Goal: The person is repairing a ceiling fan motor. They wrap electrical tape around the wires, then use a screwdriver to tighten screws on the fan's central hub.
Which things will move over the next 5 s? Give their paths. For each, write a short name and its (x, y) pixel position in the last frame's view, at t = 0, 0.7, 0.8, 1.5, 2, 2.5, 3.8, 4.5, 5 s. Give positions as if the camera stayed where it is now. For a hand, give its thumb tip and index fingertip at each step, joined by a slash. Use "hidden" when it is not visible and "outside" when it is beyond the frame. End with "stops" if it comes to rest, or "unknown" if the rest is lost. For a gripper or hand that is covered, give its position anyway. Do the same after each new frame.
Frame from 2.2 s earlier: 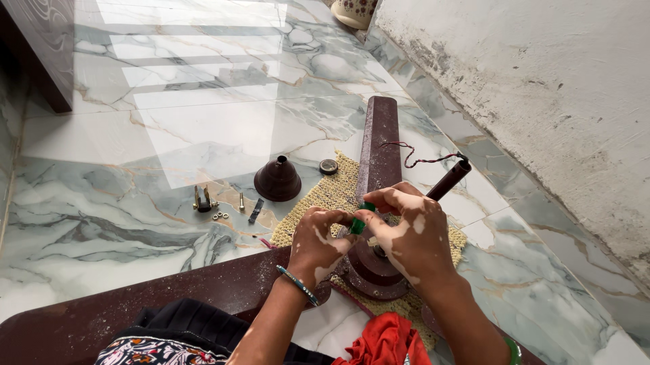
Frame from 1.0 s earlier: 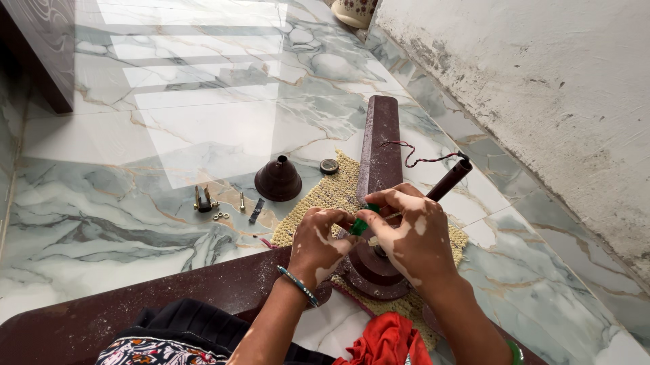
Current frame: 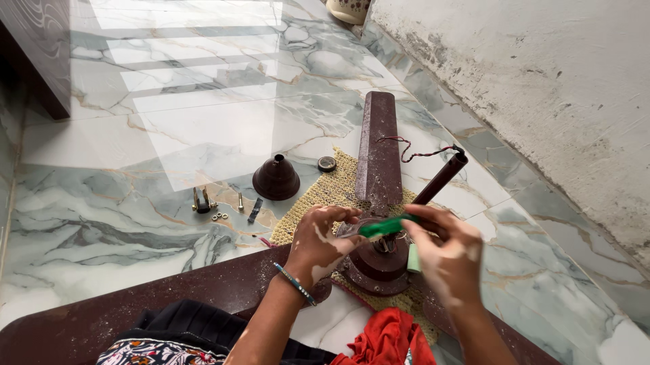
green-handled screwdriver: (372, 231) (419, 276) (411, 277) (401, 302) (393, 302) stops
small dark screw: hidden hidden hidden (341, 253) hidden hidden (224, 185) (200, 205) (161, 218)
left hand: (364, 243)/(361, 218) (353, 249)/(355, 240) (341, 250)/(347, 241) (330, 255)/(338, 248) (317, 251)/(326, 241) (313, 244)/(322, 236) (210, 191)/(226, 178) (130, 206)/(117, 206) (131, 215)/(107, 223)
right hand: (408, 225)/(411, 210) (465, 260)/(461, 255) (455, 260)/(450, 255) (430, 273)/(430, 267) (351, 259)/(347, 249) (336, 256)/(330, 253) (228, 178)/(225, 173) (205, 204)/(204, 199) (162, 214)/(163, 210)

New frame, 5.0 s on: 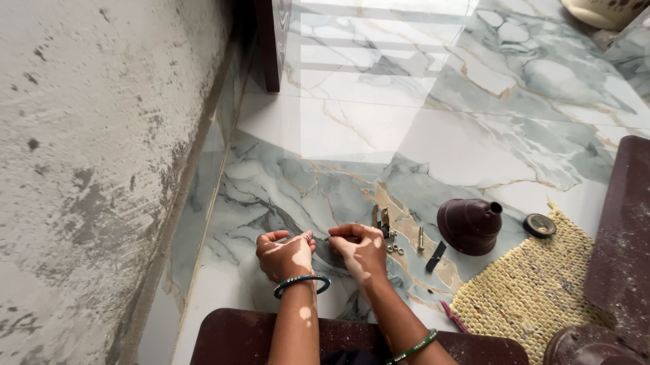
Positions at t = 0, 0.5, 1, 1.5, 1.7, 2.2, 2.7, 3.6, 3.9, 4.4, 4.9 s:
small dark screw: (328, 239) (324, 229) (306, 242) stops
left hand: (307, 233)/(287, 234) (305, 229)/(282, 234) (264, 234)/(252, 234) (387, 237)/(383, 235) (444, 262)/(439, 265) outside outside outside outside outside/(524, 355) outside
right hand: (333, 238)/(333, 232) (332, 227)/(327, 222) (374, 242)/(359, 232) (478, 300)/(470, 282) (520, 324)/(512, 305) outside outside outside outside outside outside

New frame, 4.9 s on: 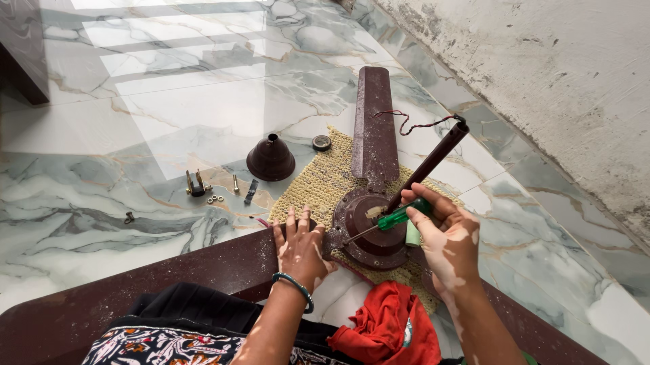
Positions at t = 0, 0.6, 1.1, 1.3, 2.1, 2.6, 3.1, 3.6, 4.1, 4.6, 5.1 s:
green-handled screwdriver: (385, 222) (385, 221) (377, 219) (374, 219) (371, 220) (367, 222) (363, 222) (364, 221) (367, 218) (370, 217) (371, 215)
left hand: (337, 270)/(322, 229) (336, 264)/(334, 231) (336, 258)/(340, 228) (334, 263)/(330, 223) (331, 285)/(311, 213) (331, 285)/(311, 213) (330, 284)/(310, 214) (330, 283)/(312, 214) (368, 227)/(368, 210) (369, 227)/(365, 212) (367, 223)/(368, 203)
right hand: (410, 210)/(414, 186) (408, 211)/(409, 184) (394, 212)/(380, 182) (394, 212)/(383, 182) (390, 211)/(379, 180) (365, 210)/(373, 177) (360, 210)/(376, 196) (364, 209)/(375, 194) (368, 207)/(373, 190) (367, 208)/(366, 188) (367, 210)/(362, 189)

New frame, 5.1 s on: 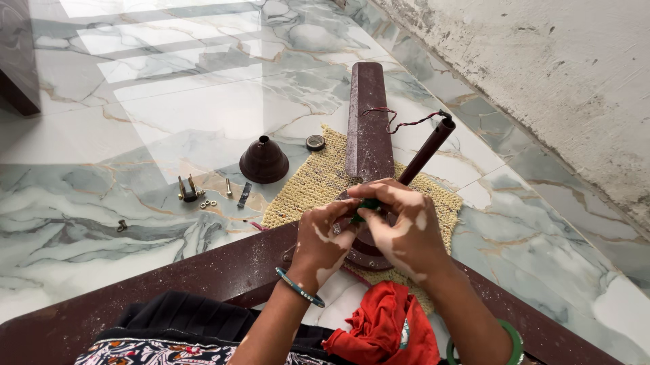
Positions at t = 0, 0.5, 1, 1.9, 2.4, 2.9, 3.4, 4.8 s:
left hand: (359, 221)/(360, 202) (357, 219)/(354, 197) (355, 218)/(352, 198) (355, 218)/(356, 199) (357, 219)/(355, 200) (352, 220)/(356, 203) (352, 221)/(347, 205) (286, 262)/(272, 217)
right hand: (357, 209)/(351, 188) (359, 208)/(356, 186) (359, 203)/(356, 187) (358, 202)/(370, 187) (358, 202)/(364, 186) (355, 199)/(368, 185) (346, 209)/(353, 187) (353, 204)/(352, 175)

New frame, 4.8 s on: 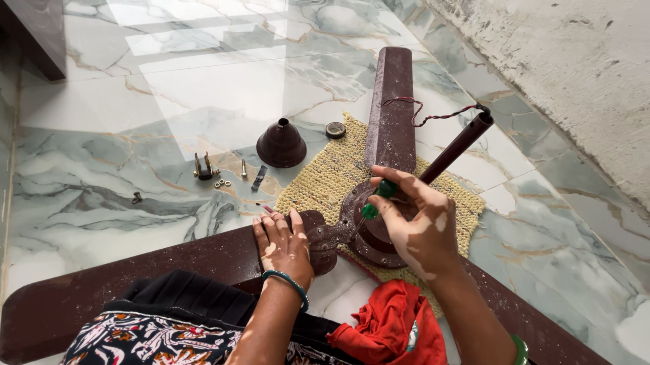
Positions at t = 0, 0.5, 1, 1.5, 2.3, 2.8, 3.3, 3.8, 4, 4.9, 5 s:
green-handled screwdriver: (370, 211) (383, 209) (382, 207) (372, 211) (388, 204) (382, 207) (391, 207) (387, 208) (383, 209) stops
right hand: (374, 200)/(375, 169) (386, 187)/(410, 173) (387, 187)/(402, 170) (374, 198)/(373, 174) (397, 191)/(399, 166) (382, 192)/(391, 163) (390, 185)/(417, 177) (388, 187)/(413, 179) (378, 187)/(404, 177) (372, 189)/(392, 167) (375, 189)/(397, 175)

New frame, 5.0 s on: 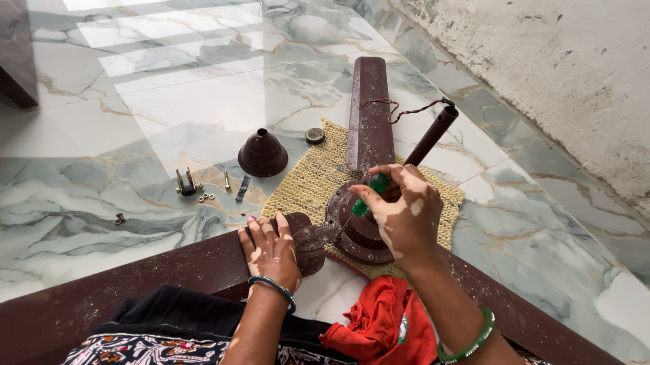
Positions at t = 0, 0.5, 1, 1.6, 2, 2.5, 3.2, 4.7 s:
right hand: (352, 189)/(372, 174) (360, 185)/(367, 160) (367, 183)/(372, 159) (367, 183)/(374, 159) (358, 173)/(359, 168) (378, 162)/(374, 188) (363, 168)/(378, 205) (345, 192)/(358, 177)

